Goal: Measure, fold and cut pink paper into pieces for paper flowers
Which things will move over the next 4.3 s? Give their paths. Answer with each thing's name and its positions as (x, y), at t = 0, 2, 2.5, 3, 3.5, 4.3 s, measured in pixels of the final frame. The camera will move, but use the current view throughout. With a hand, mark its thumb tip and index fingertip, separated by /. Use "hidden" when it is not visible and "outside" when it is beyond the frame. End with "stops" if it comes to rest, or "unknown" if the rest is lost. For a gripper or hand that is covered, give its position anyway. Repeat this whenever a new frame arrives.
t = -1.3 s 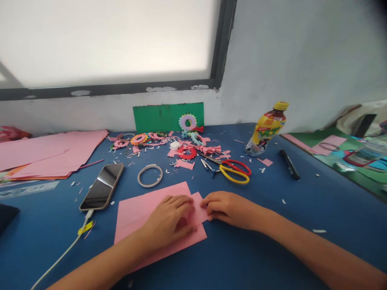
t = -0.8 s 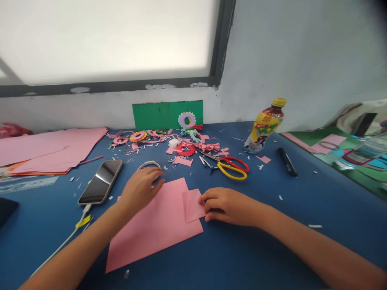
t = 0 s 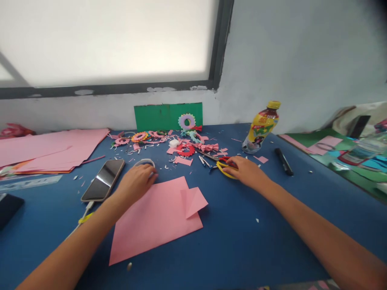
clear plastic ruler: (30, 184) (161, 163) (207, 190) stops
right hand: (225, 167)/(227, 166) (183, 176)/(171, 156) (206, 203)/(194, 194) (208, 197)/(197, 191) (208, 197)/(197, 191) (210, 195)/(200, 190)

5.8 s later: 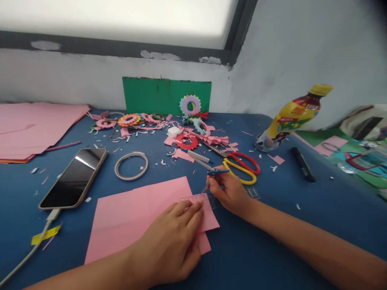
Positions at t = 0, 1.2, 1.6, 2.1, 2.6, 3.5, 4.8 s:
clear plastic ruler: (216, 200) (216, 200) (216, 201) (218, 201) (217, 202) (224, 208) (227, 191)
blue and silver drawing compass: (210, 170) (210, 176) (212, 175) (217, 168) (211, 174) (195, 175) (195, 175)
left hand: (197, 244)/(206, 212) (196, 244)/(207, 212) (196, 243)/(206, 211) (195, 244)/(207, 213) (197, 243)/(207, 212) (195, 226)/(192, 224) (189, 235)/(204, 228)
right hand: (209, 179)/(208, 181) (211, 184)/(209, 187) (212, 183)/(209, 186) (215, 175)/(213, 183) (209, 183)/(208, 187) (227, 216)/(218, 201) (238, 191)/(218, 177)

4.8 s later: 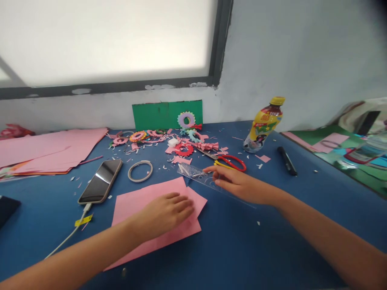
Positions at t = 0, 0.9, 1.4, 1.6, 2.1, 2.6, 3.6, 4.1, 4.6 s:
clear plastic ruler: (209, 182) (202, 209) (200, 209) (200, 210) (200, 210) (201, 210) (200, 210) (201, 211) (205, 209)
small folded pink paper: (195, 202) (192, 217) (192, 217) (192, 218) stops
narrow pink paper strip: hidden hidden hidden hidden hidden hidden (182, 208) (207, 206) (232, 174)
left hand: (182, 217)/(195, 213) (190, 243)/(192, 227) (188, 239)/(191, 225) (188, 239)/(192, 224) (187, 239)/(192, 224) (188, 240)/(192, 223) (189, 244)/(193, 222) (193, 248)/(196, 221) (181, 227)/(190, 216)
right hand: (215, 181)/(202, 173) (209, 216)/(193, 212) (209, 214)/(191, 210) (210, 215)/(193, 211) (210, 213)/(192, 211) (209, 214)/(193, 211) (174, 204)/(176, 209) (212, 206)/(217, 213) (214, 217)/(203, 196)

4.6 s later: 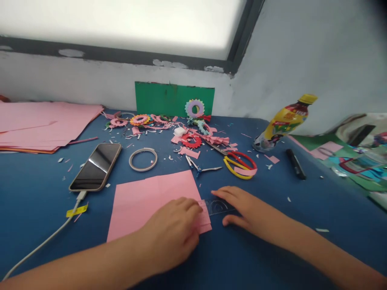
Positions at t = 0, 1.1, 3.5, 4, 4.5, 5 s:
clear plastic ruler: (218, 207) (220, 207) (249, 183) (249, 184) (219, 195) (216, 199)
small folded pink paper: (203, 217) (198, 219) (196, 203) stops
left hand: (193, 226)/(201, 214) (188, 239)/(194, 237) unknown
right hand: (226, 216)/(214, 193) (227, 216)/(209, 202) (241, 173)/(232, 179) (245, 175)/(225, 177) (225, 204)/(213, 187) (216, 205)/(203, 197)

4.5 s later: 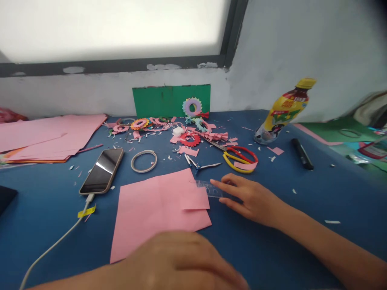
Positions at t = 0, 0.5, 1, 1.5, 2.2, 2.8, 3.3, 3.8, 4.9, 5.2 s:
blue and silver drawing compass: (198, 167) (198, 167) (198, 167) (198, 167) (198, 167) (198, 167) (205, 146) (204, 168) (205, 170) (205, 171)
left hand: outside/(217, 281) (189, 225)/(197, 214) (189, 221)/(196, 211) (189, 219)/(194, 212) (190, 219)/(195, 212) (193, 225)/(200, 202) (194, 228)/(203, 203) (193, 229)/(204, 201) unknown
right hand: (223, 199)/(210, 183) (215, 201)/(202, 194) (215, 197)/(202, 194) (217, 195)/(201, 192) (217, 197)/(201, 193) (215, 192)/(202, 189) (210, 164)/(212, 168) (202, 182)/(202, 186) stops

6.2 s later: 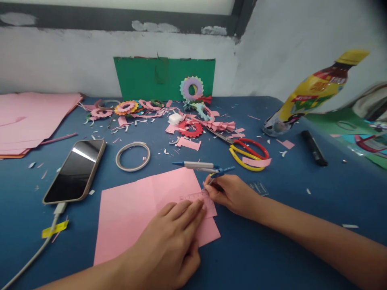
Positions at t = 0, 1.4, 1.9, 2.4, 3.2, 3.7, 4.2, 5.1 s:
clear plastic ruler: (219, 197) (223, 202) (225, 210) (237, 229) (230, 255) (213, 229) (209, 218) (210, 217)
small folded pink paper: (204, 205) (203, 205) (201, 208) (208, 206) (181, 220) (188, 224) (184, 211) (184, 211)
blue and silver drawing compass: (213, 170) (207, 151) (206, 155) stops
left hand: (198, 245)/(211, 210) (198, 243)/(213, 225) (195, 200)/(197, 194) (213, 196)/(205, 199) (167, 231)/(175, 208) (184, 285)/(197, 249) (194, 265)/(203, 235) (194, 260)/(201, 232)
right hand: (208, 187)/(207, 192) (219, 164)/(220, 169) (219, 208)/(210, 189) (222, 194)/(216, 196) (242, 265)/(227, 242) (216, 233)/(202, 223) (213, 226)/(200, 216) (213, 221)/(200, 213)

